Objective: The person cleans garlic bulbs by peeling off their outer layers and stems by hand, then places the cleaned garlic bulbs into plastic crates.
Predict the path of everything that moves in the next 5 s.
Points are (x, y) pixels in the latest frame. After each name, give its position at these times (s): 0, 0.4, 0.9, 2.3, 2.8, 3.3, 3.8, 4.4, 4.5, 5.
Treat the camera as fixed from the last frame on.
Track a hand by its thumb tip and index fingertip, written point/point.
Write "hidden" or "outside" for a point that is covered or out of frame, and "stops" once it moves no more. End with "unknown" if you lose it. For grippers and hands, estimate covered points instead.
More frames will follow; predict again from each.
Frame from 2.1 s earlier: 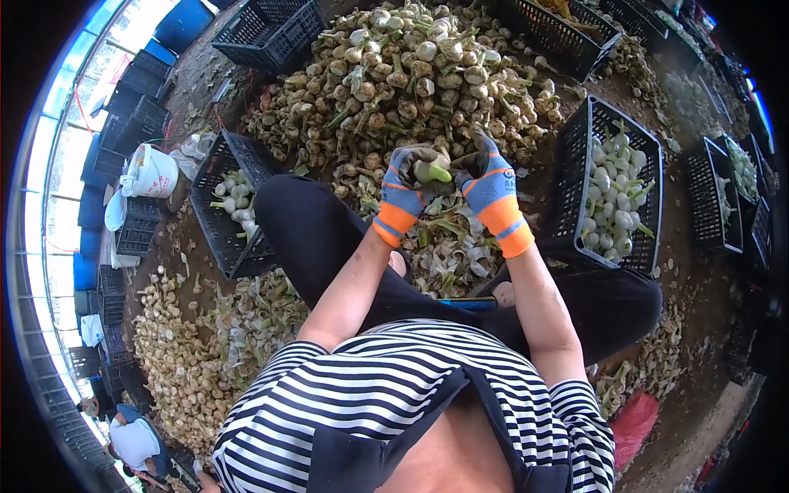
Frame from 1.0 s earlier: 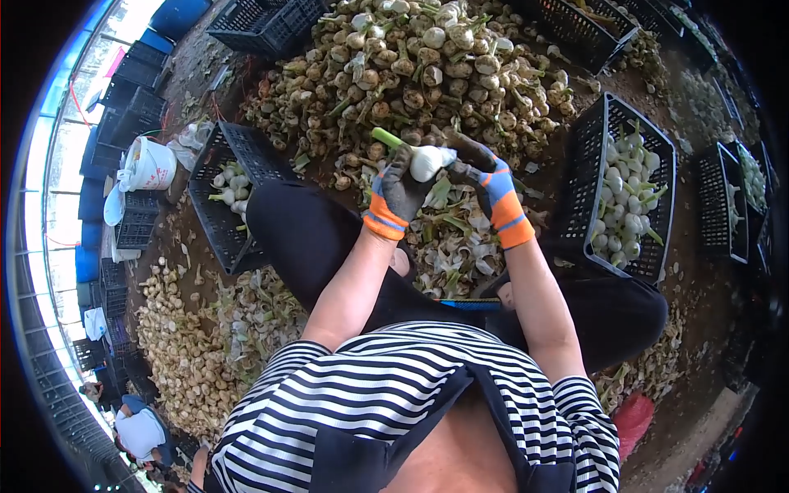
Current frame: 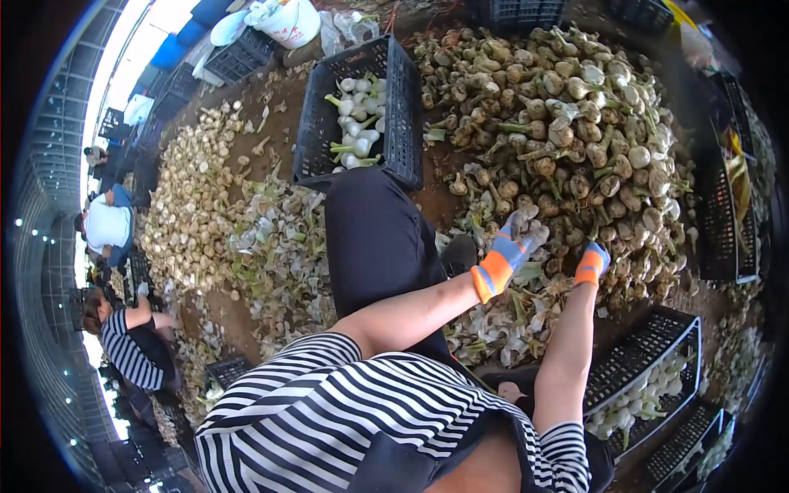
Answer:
garlic bulb with green stem: hidden (600, 228) (587, 267) (579, 307) (576, 317) (563, 323) (577, 307) (617, 316) (658, 330) hidden
left hand: (541, 231)/(536, 212) (561, 255)/(551, 224) (570, 277)/(586, 243) (566, 319)/(585, 294) (567, 342)/(596, 307) (556, 346)/(586, 297) (576, 317)/(594, 296) (549, 276)/(571, 234) (439, 174)/(440, 143) (369, 108)/(359, 92)
right hand: (587, 242)/(588, 243) (598, 237)/(599, 234) (619, 310)/(627, 282) (588, 327)/(599, 316) (592, 336)/(608, 324) (578, 343)/(603, 311) (599, 322)/(627, 311) (637, 329)/(628, 309) (667, 337)/(663, 319) unknown

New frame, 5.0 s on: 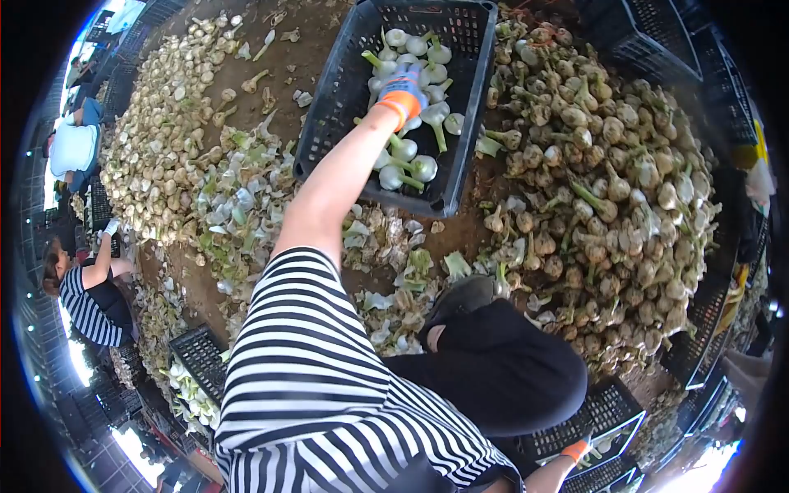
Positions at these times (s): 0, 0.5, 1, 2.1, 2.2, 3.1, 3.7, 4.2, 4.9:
pair of peeled white garlic bulbs: hidden hidden hidden (405, 43) (406, 43) (440, 127) (623, 257) (537, 247) (536, 268)
peeled white garlic bulb: hidden hidden hidden hidden hidden hidden (386, 67) (386, 67) (395, 45)
left hand: (425, 90)/(418, 62) (408, 78)/(405, 57) (443, 104)/(442, 103) (415, 54)/(410, 36) (417, 55)/(407, 34) (442, 139)/(439, 127) (601, 305)/(626, 284) (535, 199)/(549, 200) (419, 46)/(407, 33)

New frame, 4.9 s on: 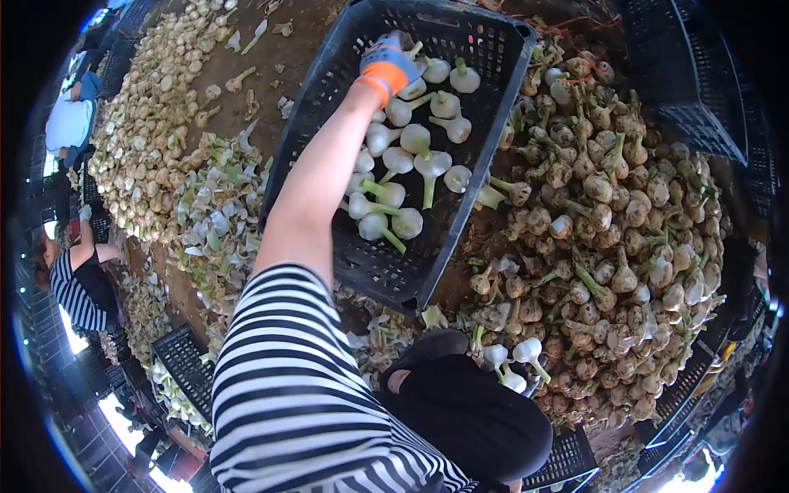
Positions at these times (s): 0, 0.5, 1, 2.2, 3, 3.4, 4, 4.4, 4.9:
garlic bulb with green stem: (513, 382) (533, 456) hidden hidden hidden hidden hidden hidden hidden
pair of peeled white garlic bulbs: (512, 354) (550, 432) outside hidden hidden hidden hidden hidden hidden
peeled white garlic bulb: (397, 59) (422, 91) outside hidden hidden hidden hidden hidden hidden
left hand: (425, 67)/(412, 47) (438, 107)/(446, 101) outside outside outside outside outside outside/(485, 492) outside/(501, 491)
right hand: (538, 368)/(531, 351) (543, 446)/(558, 431) outside outside outside outside outside outside (489, 468)/(505, 464)

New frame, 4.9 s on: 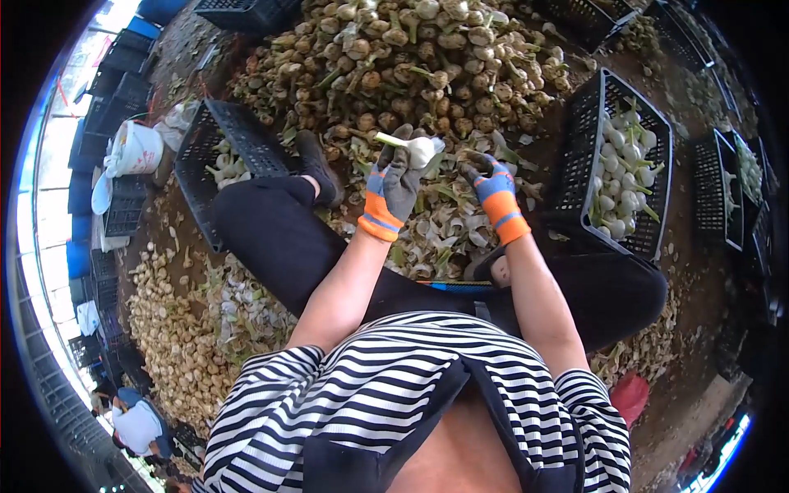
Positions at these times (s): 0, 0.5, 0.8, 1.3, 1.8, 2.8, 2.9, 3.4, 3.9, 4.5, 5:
garlic bulb with green stem: (419, 152) (601, 147) hidden hidden hidden hidden hidden hidden hidden hidden hidden
garlic bulb with green stem: hidden hidden (468, 126) (438, 141) (438, 148) (435, 153) (437, 152) (431, 162) (423, 172) (421, 180) (418, 161)
left hand: (407, 152)/(413, 134) (397, 165)/(386, 155) (405, 155)/(394, 139) (444, 157)/(425, 126) (438, 169)/(417, 134) (444, 169)/(426, 139) (438, 164)/(427, 137) (444, 159)/(435, 141) (448, 189)/(422, 126) (437, 196)/(412, 128) (423, 161)/(412, 143)
right hand: (474, 173)/(478, 154) (515, 123)/(510, 114) (467, 132)/(467, 120) (454, 130)/(453, 127) (454, 167)/(451, 140) (458, 159)/(458, 142) (464, 160)/(463, 143) (458, 163)/(457, 153) (442, 175)/(444, 131) (444, 177)/(435, 128) (442, 166)/(456, 121)

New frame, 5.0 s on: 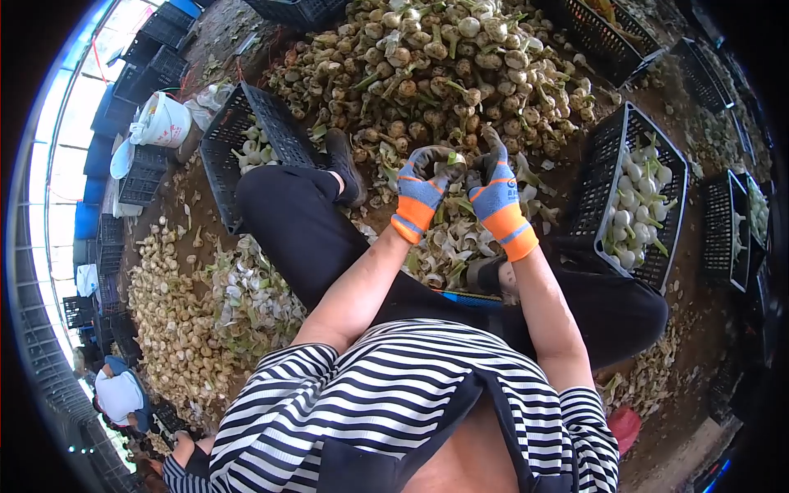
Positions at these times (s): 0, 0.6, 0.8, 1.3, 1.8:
garlic bulb with green stem: (449, 168) (449, 157) (453, 161) (459, 155) (591, 169)
left hand: (455, 169)/(445, 150) (454, 158)/(448, 144) (459, 162)/(450, 146) (446, 148)/(453, 139) (432, 148)/(423, 133)
right hand: (471, 176)/(489, 135) (469, 166)/(480, 134) (471, 176)/(483, 140) (504, 165)/(514, 138) (542, 136)/(526, 125)

